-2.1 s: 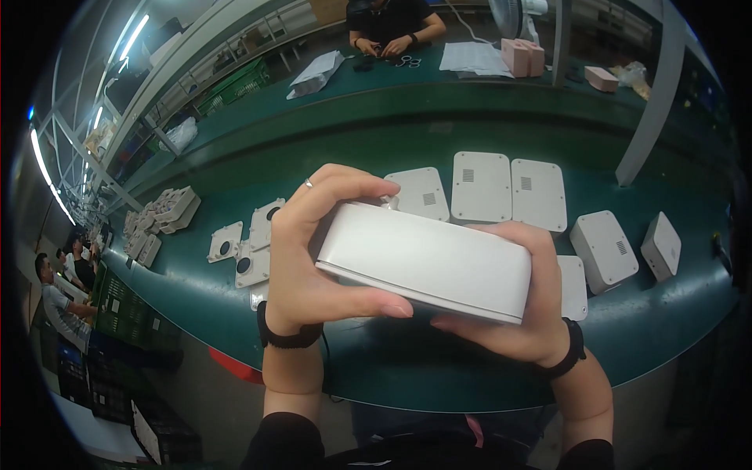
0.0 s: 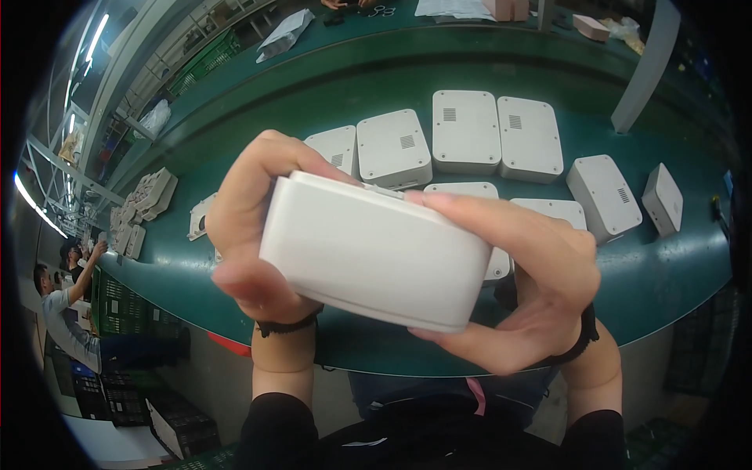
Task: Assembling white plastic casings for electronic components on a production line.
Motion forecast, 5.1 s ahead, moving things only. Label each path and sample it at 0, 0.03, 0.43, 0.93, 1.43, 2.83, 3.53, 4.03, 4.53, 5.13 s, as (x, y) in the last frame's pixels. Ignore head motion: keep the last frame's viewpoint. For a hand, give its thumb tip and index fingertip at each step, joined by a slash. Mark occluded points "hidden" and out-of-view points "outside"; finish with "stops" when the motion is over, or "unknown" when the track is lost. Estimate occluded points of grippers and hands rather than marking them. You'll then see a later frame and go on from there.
white plastic casing with vent slots: (376, 253) (372, 245) (360, 208) (395, 242) (387, 257) (397, 255) (436, 201) (419, 173) (433, 146) (446, 125)
left hand: (180, 324)/(323, 170) (173, 307)/(320, 165) (165, 182)/(303, 129) (285, 438)/(333, 157) (325, 428)/(364, 211) (382, 245)/(350, 206) (383, 171)/(391, 156) (377, 153)/(385, 115) (342, 109)/(364, 101) (390, 151)/(387, 109)
right hand: (422, 324)/(424, 189) (418, 320)/(422, 182) (411, 287)/(426, 178) (425, 278)/(431, 196) (403, 290)/(412, 220) (410, 290)/(434, 237) (493, 177)/(487, 185) (491, 142)/(453, 165) (499, 145)/(453, 145) (505, 142)/(475, 138)

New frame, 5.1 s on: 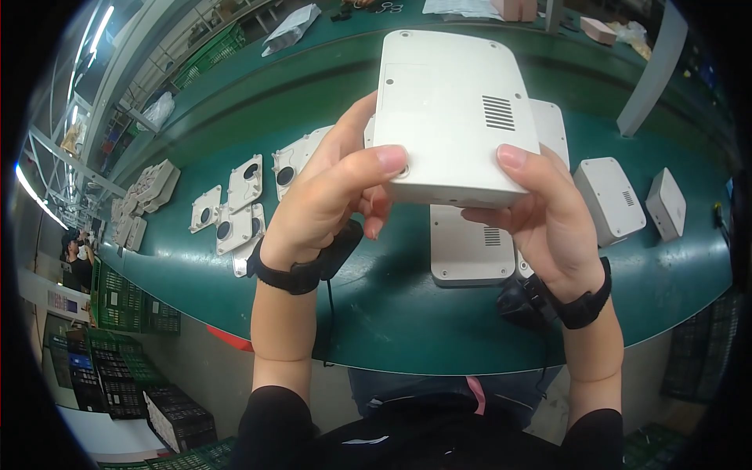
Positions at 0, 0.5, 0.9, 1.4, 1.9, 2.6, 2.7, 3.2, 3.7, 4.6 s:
white plastic casing with vent slots: (454, 120) (467, 108) (461, 105) (456, 111) (462, 111) (420, 146) (417, 146) (453, 126) (368, 228) (383, 248)
left hand: (398, 144)/(393, 103) (396, 150)/(401, 114) (434, 150)/(404, 100) (424, 161)/(406, 104) (433, 180)/(394, 92) (405, 179)/(377, 87) (406, 182)/(374, 80) (398, 139)/(410, 124) (328, 237)/(340, 226) (315, 197)/(299, 179)
right hand: (514, 139)/(481, 135) (522, 150)/(504, 124) (514, 158)/(501, 116) (507, 160)/(495, 129) (520, 151)/(504, 121) (486, 211)/(487, 137) (489, 209)/(486, 134) (509, 162)/(497, 129) (557, 163)/(553, 101) (526, 205)/(521, 155)

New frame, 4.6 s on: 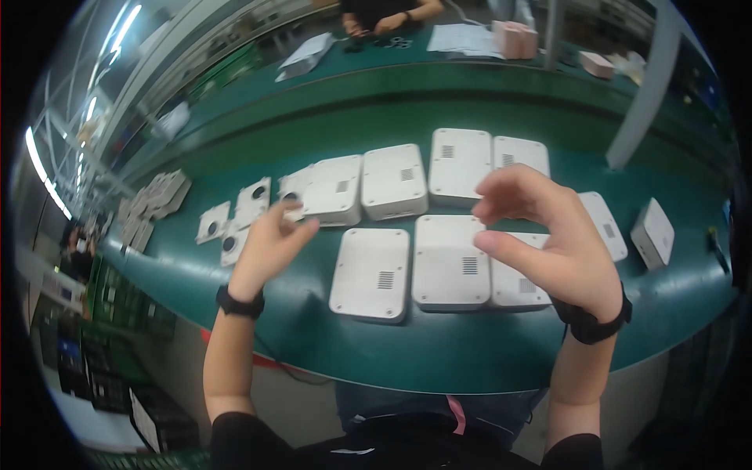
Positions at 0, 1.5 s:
white panel with black disc: (234, 243) (210, 242)
left hand: (312, 227)/(299, 209) (239, 266)/(213, 235)
right hand: (484, 242)/(484, 198) (448, 274)/(445, 229)

